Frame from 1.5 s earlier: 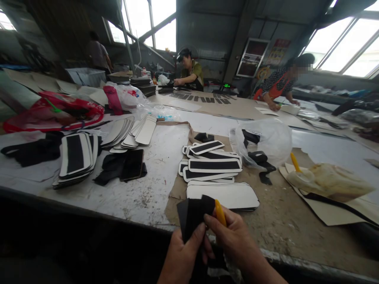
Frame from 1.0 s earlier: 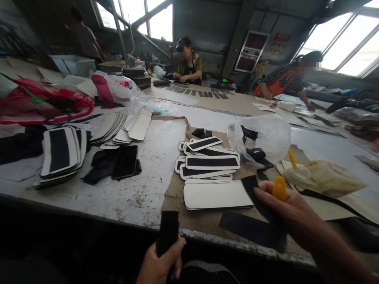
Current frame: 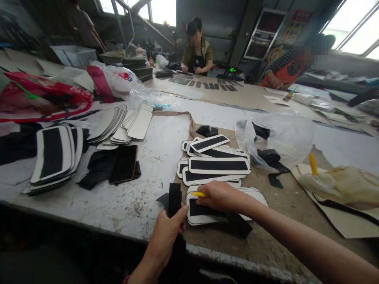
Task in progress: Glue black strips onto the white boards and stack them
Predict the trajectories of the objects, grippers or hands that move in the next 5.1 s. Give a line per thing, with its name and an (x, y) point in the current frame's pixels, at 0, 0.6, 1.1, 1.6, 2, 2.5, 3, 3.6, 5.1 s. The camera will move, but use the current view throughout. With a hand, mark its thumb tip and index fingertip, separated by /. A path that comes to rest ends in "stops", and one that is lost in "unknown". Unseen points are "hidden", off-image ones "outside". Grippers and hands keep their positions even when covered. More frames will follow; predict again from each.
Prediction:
yellow-handled glue brush: (205, 196) (247, 198) (267, 195) (265, 195) (264, 195) (264, 196) (285, 202) (295, 209) (300, 197)
black strip: (219, 213) (220, 207) (222, 205) (222, 205) (222, 205) (225, 205) (224, 205) (230, 206) (220, 192)
white rounded board: (224, 207) (224, 207) (224, 207) (224, 207) (224, 207) (224, 207) (224, 207) (230, 207) (220, 193)
left hand: (190, 203)/(186, 210) (194, 203)/(187, 211) (195, 205)/(185, 208) (199, 205)/(186, 210) (199, 203)/(185, 210) (200, 203)/(188, 210) (196, 205)/(185, 211) (193, 204)/(184, 207) unknown
right hand: (198, 203)/(202, 203) (238, 208)/(243, 208) (255, 199)/(259, 200) (255, 200)/(258, 201) (255, 200)/(256, 201) (253, 200)/(257, 201) (274, 197)/(272, 204) (269, 196)/(279, 207) (277, 185)/(263, 184)

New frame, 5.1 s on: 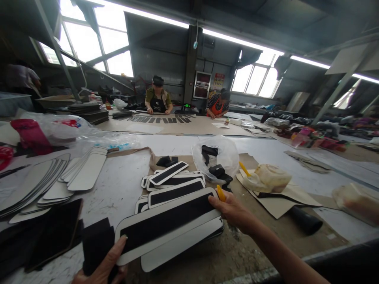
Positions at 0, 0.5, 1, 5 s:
yellow-handled glue brush: (224, 200) (224, 198) (224, 196) (249, 199)
black strip: (171, 221) (173, 218) (174, 216) (174, 193)
white rounded board: (171, 222) (173, 219) (174, 216) (174, 193)
right hand: (208, 196)/(204, 199) (208, 195)/(206, 198) (208, 194)/(204, 194) (245, 183)/(241, 194)

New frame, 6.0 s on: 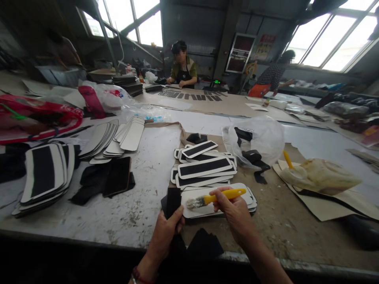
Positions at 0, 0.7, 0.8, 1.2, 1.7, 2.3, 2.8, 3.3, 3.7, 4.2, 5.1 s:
yellow-handled glue brush: (216, 198) (241, 194) (250, 193) (272, 194) (239, 209) (226, 240) (245, 261) (283, 210) (204, 193) (197, 194) (252, 185)
bunch of black strips: (172, 204) (174, 205) (174, 205) (173, 204) (170, 203) (191, 241) (205, 270) (181, 225) (170, 202) (171, 200) (174, 199)
black strip: hidden hidden hidden hidden hidden hidden (223, 249) (294, 242) (215, 205) (211, 202) (215, 198)
left hand: (185, 205)/(181, 218) (186, 207)/(182, 224) (187, 207)/(182, 223) (187, 208)/(181, 219) (185, 205)/(178, 220) (206, 243)/(211, 275) (223, 273)/outside unknown
right hand: (215, 189)/(213, 193) (234, 188)/(236, 192) (245, 188)/(246, 191) (264, 189)/(262, 191) (244, 203)/(234, 206) (202, 229)/(205, 237) (222, 241)/(227, 252) (258, 208)/(267, 218) (198, 203)/(205, 205) (193, 202)/(197, 201) (243, 191)/(246, 193)

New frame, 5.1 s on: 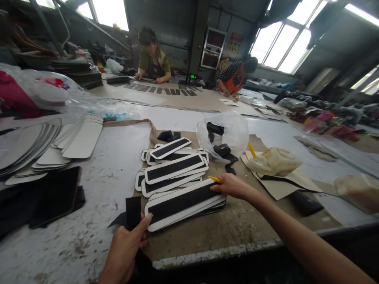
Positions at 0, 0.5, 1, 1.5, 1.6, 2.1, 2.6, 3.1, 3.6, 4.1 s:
yellow-handled glue brush: (220, 181) (215, 182) (226, 179) (235, 187) (236, 189) (239, 206) (246, 215) (250, 213) (245, 212) (239, 210)
bunch of black strips: (133, 215) (135, 211) (135, 212) (122, 224) (117, 227) (106, 246) (110, 246) (116, 242) (113, 244) (109, 242)
black strip: (182, 203) (183, 202) (185, 202) (187, 203) (185, 206) (180, 220) (183, 227) (186, 226) (189, 221) (181, 222)
white rounded board: (182, 204) (182, 204) (182, 204) (187, 204) (185, 206) (180, 220) (183, 227) (186, 226) (189, 221) (182, 223)
left hand: (156, 213)/(147, 221) (158, 211)/(147, 221) (157, 213)/(149, 220) (145, 219)/(136, 227) (142, 223)/(134, 228) (135, 238)/(131, 240) (137, 238)/(129, 225) (141, 233)/(130, 220) (139, 236)/(136, 228) (130, 235)/(133, 232)
right hand: (213, 188)/(216, 189) (210, 189)/(213, 188) (218, 177)/(220, 182) (218, 179)/(219, 181) (219, 179)/(220, 181) (218, 196)/(229, 205) (225, 202)/(231, 211) (229, 201)/(233, 210) (225, 199)/(231, 209) (219, 199)/(227, 208)

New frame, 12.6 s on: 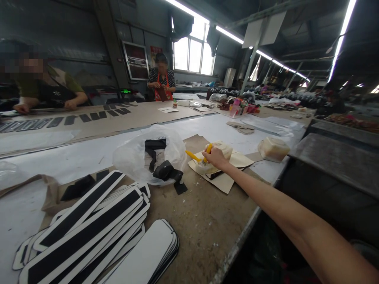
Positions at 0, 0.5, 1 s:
yellow-handled glue brush: (207, 154) (204, 157) (215, 183)
right hand: (204, 151)/(205, 154) (200, 159)/(202, 158) (199, 179)/(197, 185)

